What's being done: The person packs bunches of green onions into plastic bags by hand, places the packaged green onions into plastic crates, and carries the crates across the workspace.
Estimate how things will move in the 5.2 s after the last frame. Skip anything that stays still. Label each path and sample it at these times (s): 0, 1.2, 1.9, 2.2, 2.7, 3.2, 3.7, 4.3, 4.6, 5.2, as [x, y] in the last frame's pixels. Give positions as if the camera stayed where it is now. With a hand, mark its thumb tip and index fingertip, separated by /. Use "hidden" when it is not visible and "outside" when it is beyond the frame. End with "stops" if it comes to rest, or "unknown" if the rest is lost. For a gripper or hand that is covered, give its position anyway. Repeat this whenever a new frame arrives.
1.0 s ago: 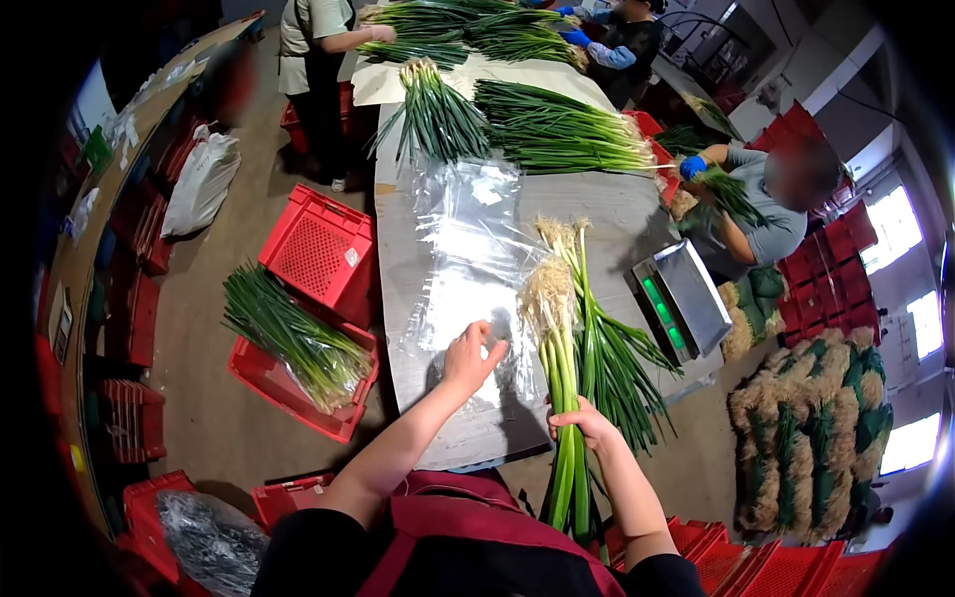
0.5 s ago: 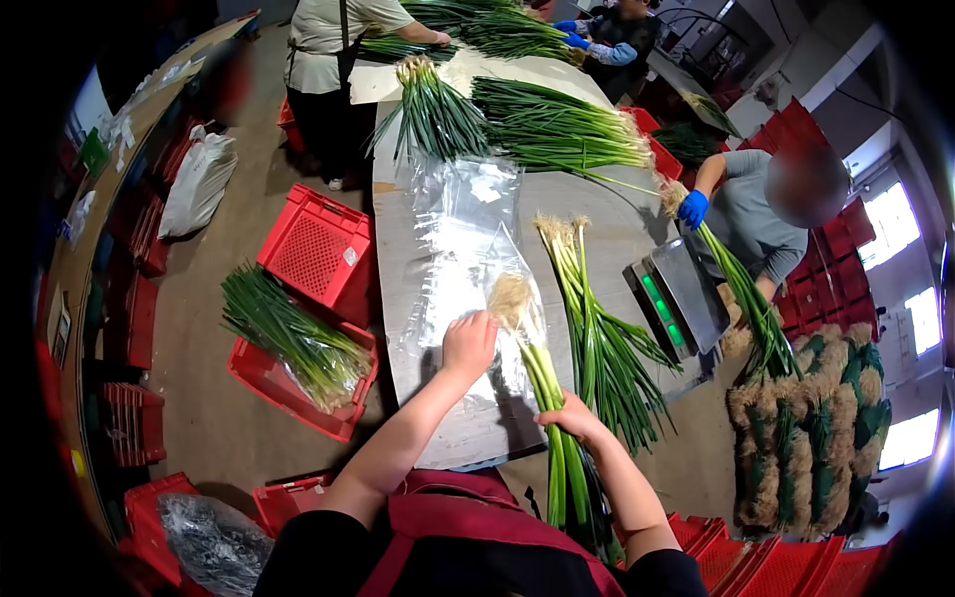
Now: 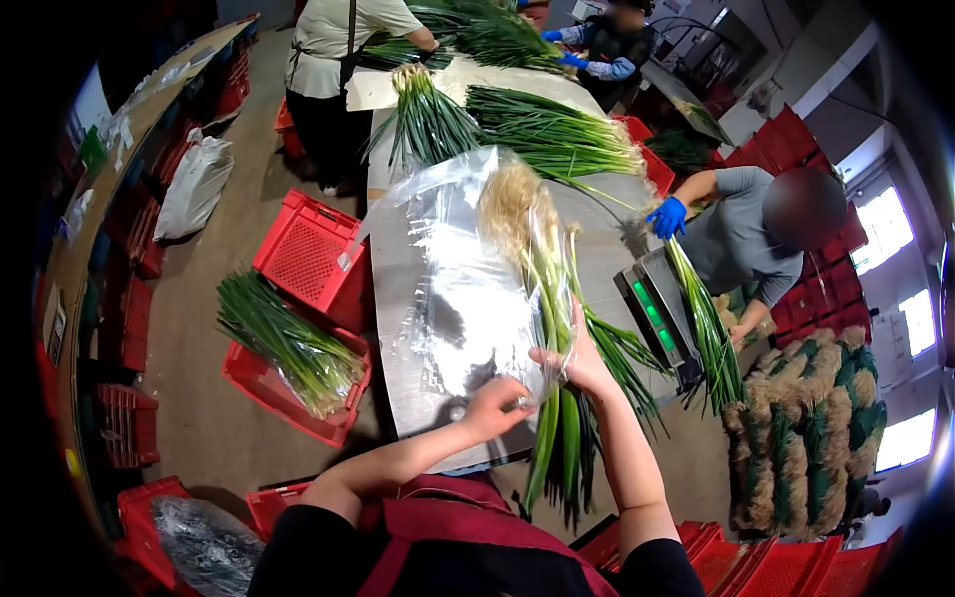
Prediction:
bunch of green onions: [558, 336] [361, 352] [287, 339] stops
clear plastic bag: [500, 246] [367, 382] [317, 367] [317, 367] [317, 367] [317, 367] [317, 367] [317, 367] [317, 367] hidden
bunch of green onions: [597, 331] [597, 331] [597, 331] [597, 331] [580, 313] [577, 361] [544, 446] [535, 463] [547, 466] [524, 447]
clear plastic bag: hidden hidden hidden [464, 289] [464, 289] [465, 288] [466, 299] [470, 308] [468, 312] [484, 283]
left hand: [535, 413]/[522, 393] [284, 375]/[289, 378] [168, 341]/[173, 338] [427, 384]/[429, 368] [466, 387]/[464, 367] [458, 393]/[457, 390] [478, 374]/[469, 372] [488, 383]/[484, 377] [477, 377]/[477, 371] [487, 377]/[493, 357]
right hand: [532, 356]/[571, 294] [324, 348]/[336, 362] [270, 307]/[267, 305] [489, 350]/[490, 347] [553, 296]/[580, 270] [563, 353]/[572, 329] [542, 454]/[541, 422] [528, 468]/[535, 436] [536, 468]/[547, 437] [520, 453]/[526, 416]

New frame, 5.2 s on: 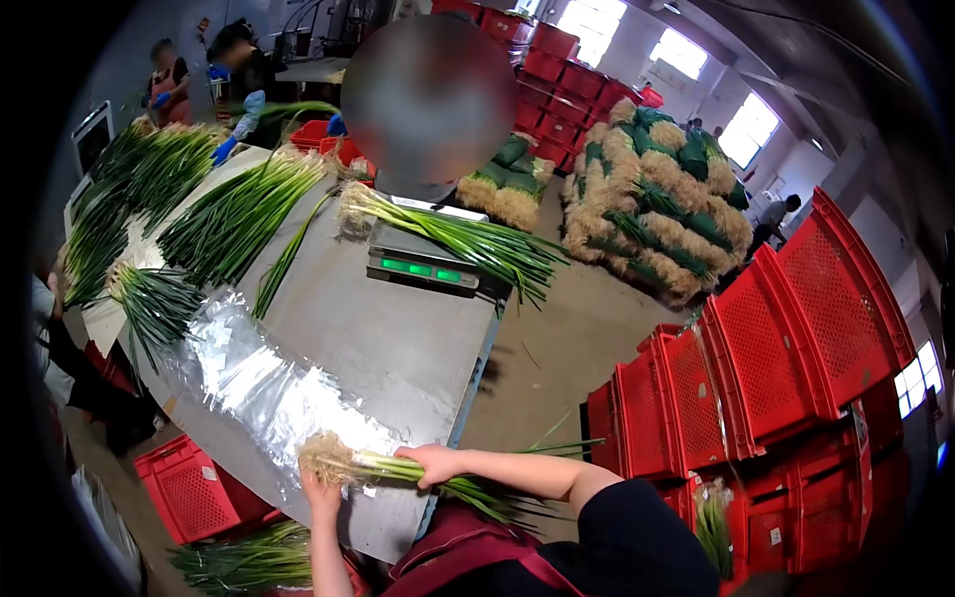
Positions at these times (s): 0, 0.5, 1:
left hand: [337, 466]/[325, 448] [304, 482]/[297, 464] [313, 521]/[298, 498]
right hand: [424, 486]/[396, 458] [423, 485]/[397, 456] [427, 504]/[395, 478]

